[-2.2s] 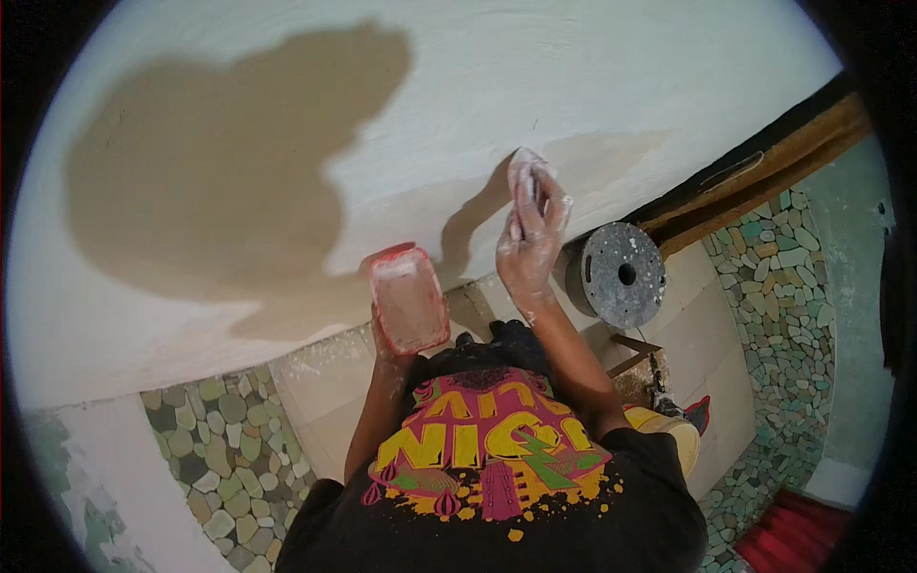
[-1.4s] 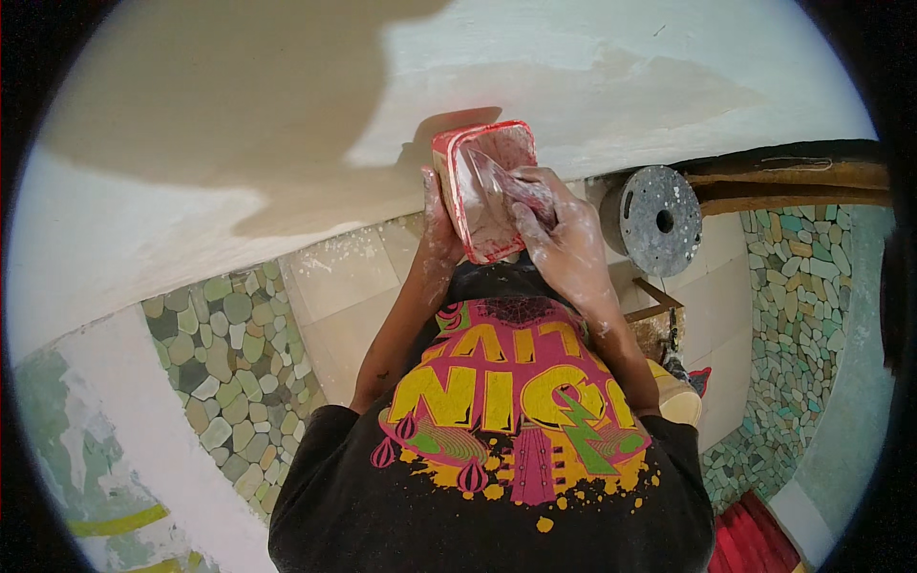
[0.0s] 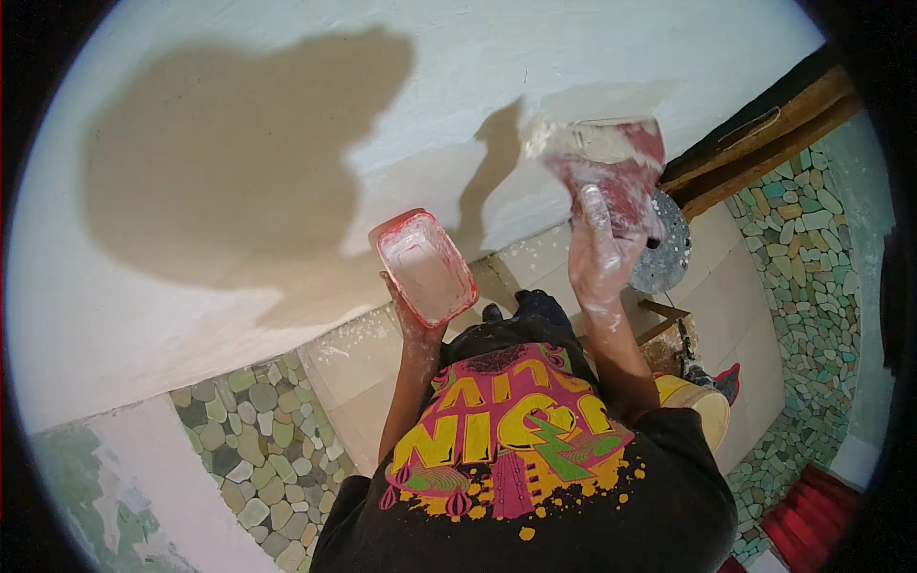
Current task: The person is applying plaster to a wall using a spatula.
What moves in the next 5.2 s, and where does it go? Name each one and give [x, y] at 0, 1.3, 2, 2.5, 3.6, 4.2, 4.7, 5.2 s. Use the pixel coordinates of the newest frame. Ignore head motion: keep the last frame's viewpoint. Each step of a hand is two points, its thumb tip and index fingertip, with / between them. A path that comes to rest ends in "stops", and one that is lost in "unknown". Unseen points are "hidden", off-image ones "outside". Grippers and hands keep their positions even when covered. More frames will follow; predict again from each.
red plastic plaster tub: [426, 268] [428, 284] [433, 301] [425, 297] [392, 302] [414, 305] [402, 315] [380, 325]
red plaster-covered spatula: [609, 168] [522, 185] [442, 206] [515, 162] [525, 162] [400, 197] [440, 187] [471, 146]
left hand: [382, 275]/[412, 250] [386, 288]/[413, 265] [389, 297]/[416, 273] [384, 295]/[413, 276] [353, 289]/[390, 273] [372, 288]/[406, 272] [359, 304]/[397, 285] [336, 315]/[373, 297]
right hand: [583, 197]/[592, 169] [522, 212]/[520, 178] [442, 227]/[428, 185] [509, 188]/[508, 154] [519, 177]/[519, 153] [401, 237]/[413, 181] [426, 211]/[421, 179] [460, 176]/[464, 137]

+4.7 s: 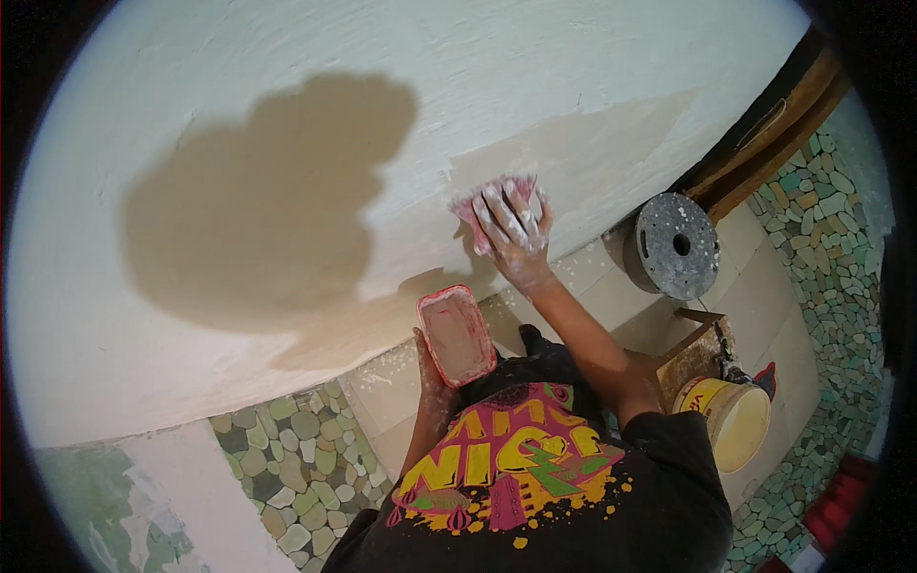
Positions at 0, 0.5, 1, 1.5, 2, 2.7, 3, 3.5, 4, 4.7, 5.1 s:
red plastic plaster tub: [457, 335] [434, 347] [433, 347] [418, 357] [425, 351] [416, 351] [415, 371] [417, 357] [429, 358] [439, 373] [434, 379]
red plaster-covered spatula: [491, 209] [524, 168] [431, 200] [544, 189] [365, 255] [394, 228] [302, 298] [416, 272] [290, 322] [495, 182] [474, 225]
left hand: [415, 327]/[450, 308] [390, 339]/[426, 320] [387, 336]/[428, 319] [376, 353]/[406, 336] [381, 339]/[417, 321] [375, 342]/[410, 326] [377, 339]/[414, 323] [377, 349]/[412, 331] [381, 348]/[416, 331] [401, 364]/[430, 350] [395, 374]/[424, 359]
right hand: [479, 233]/[474, 202] [515, 196]/[518, 160] [440, 228]/[413, 197] [528, 217]/[535, 181] [376, 287]/[343, 254] [402, 271]/[386, 224] [326, 335]/[287, 301] [420, 294]/[408, 262] [319, 356]/[277, 325] [481, 228]/[475, 190] [470, 258]/[464, 229]

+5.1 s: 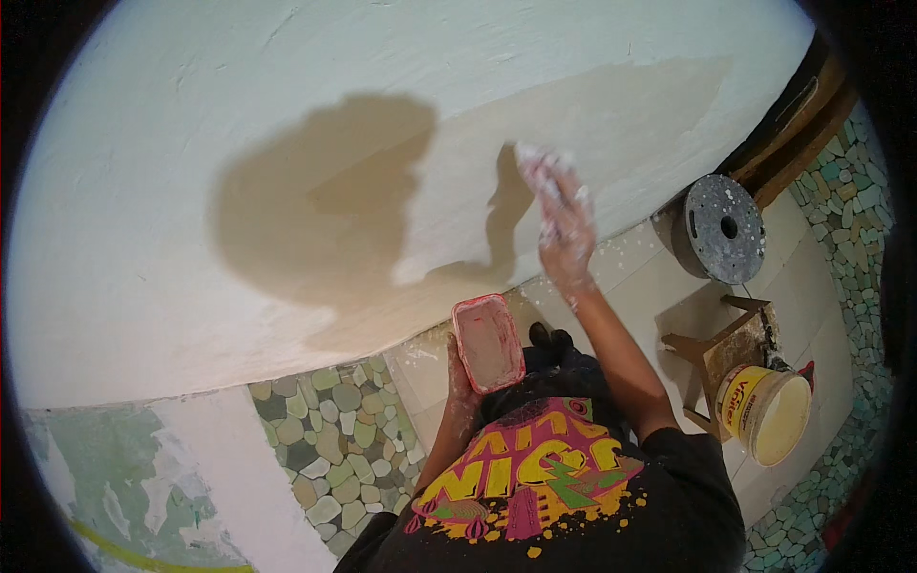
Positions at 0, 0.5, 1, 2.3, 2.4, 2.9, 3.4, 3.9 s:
red plastic plaster tub: [489, 342] [485, 341] [476, 329] [500, 340] [495, 343] [447, 335] [435, 335] [431, 325]
red plaster-covered spatula: [542, 175] [548, 171] [496, 164] [631, 118] [639, 113] [415, 225] [490, 205] [506, 186]
left hand: [449, 334]/[479, 322] [450, 334]/[478, 319] [435, 320]/[466, 307] [457, 326]/[502, 314] [453, 325]/[496, 313] [406, 329]/[444, 310] [394, 328]/[427, 313] [390, 311]/[427, 296]
right hand: [537, 209]/[533, 177] [561, 197]/[560, 163] [502, 200]/[492, 163] [633, 133]/[637, 115] [631, 130]/[640, 107] [427, 248]/[407, 218] [491, 228]/[473, 200] [508, 218]/[484, 192]

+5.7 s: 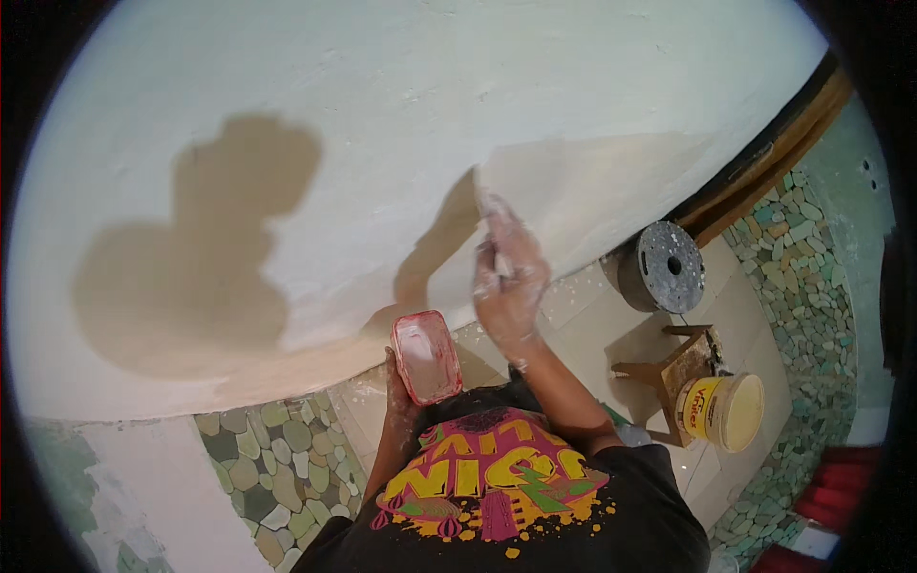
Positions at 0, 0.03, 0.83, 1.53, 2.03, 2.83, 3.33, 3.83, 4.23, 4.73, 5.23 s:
red plastic plaster tub: [427, 357] [427, 356] [381, 377] [384, 366] [385, 378] [388, 381] [389, 386] [384, 386] [387, 384] [393, 383] [395, 382]
red plaster-covered spatula: [491, 215] [476, 218] [485, 259] [476, 211] [511, 209] [448, 272] [510, 228] [450, 181] [465, 260] [425, 206] [447, 202]
left hand: [384, 348]/[420, 330] [384, 347]/[420, 331] [340, 370]/[372, 353] [346, 351]/[383, 338] [346, 363]/[384, 352] [350, 370]/[383, 357] [350, 376]/[382, 363] [345, 379]/[377, 363] [349, 373]/[381, 361] [354, 372]/[385, 362] unknown
right hand: [507, 238]/[505, 198] [493, 250]/[484, 210] [491, 275]/[481, 246] [478, 239]/[467, 207] [506, 240]/[492, 206] [450, 282]/[448, 254] [530, 232]/[528, 218] [437, 224]/[444, 182] [471, 279]/[463, 248] [444, 243]/[433, 194] [442, 228]/[428, 192]

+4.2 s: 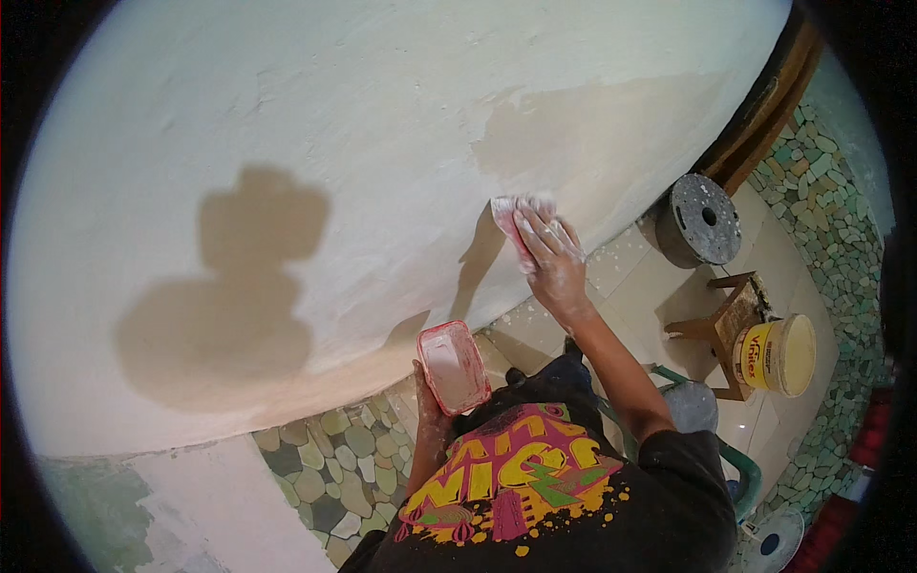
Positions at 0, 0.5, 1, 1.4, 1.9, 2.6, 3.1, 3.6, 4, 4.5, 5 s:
red plastic plaster tub: [453, 368] [459, 367] [460, 365] [461, 364] [471, 356] [464, 363] [463, 357] [465, 358] [454, 363] stops
red plaster-covered spatula: [521, 222] [484, 163] [500, 162] [557, 89] [473, 155] [571, 92] [524, 128] [482, 190] [502, 196] [514, 207] [505, 244]
right hand: [530, 241]/[519, 210] [507, 199]/[491, 148] [497, 190]/[480, 153] [565, 161]/[556, 104] [489, 191]/[463, 140] [564, 137]/[559, 91] [539, 183]/[525, 124] [488, 221]/[465, 187] [496, 227]/[484, 193] [510, 237]/[502, 202] [521, 261]/[509, 231]

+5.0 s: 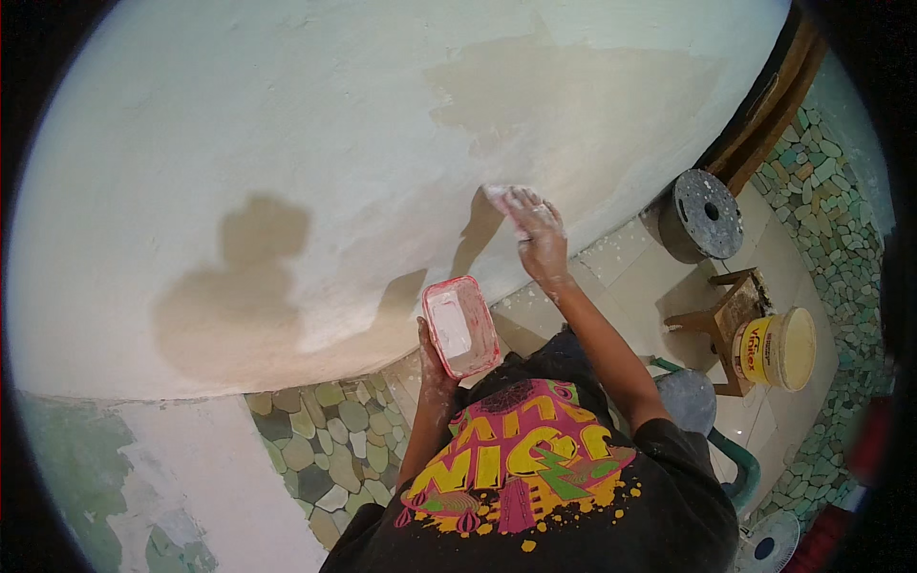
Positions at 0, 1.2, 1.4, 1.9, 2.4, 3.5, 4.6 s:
red plastic plaster tub: [460, 327] [452, 326] [453, 328] [452, 331] [444, 295] [394, 304] [383, 299]
red plaster-covered spatula: [509, 203] [554, 148] [495, 163] [480, 153] [486, 253] [452, 275] [457, 311]
left hand: [419, 318]/[449, 300] [410, 320]/[441, 301] [409, 326]/[438, 309] [409, 328]/[437, 309] [387, 303]/[417, 276] [350, 342]/[372, 290] [354, 350]/[368, 295]
right hand: [524, 222]/[513, 190] [548, 180]/[544, 142] [503, 188]/[502, 148] [477, 187]/[463, 142] [504, 255]/[494, 248] [469, 296]/[464, 270] [470, 323]/[462, 316]

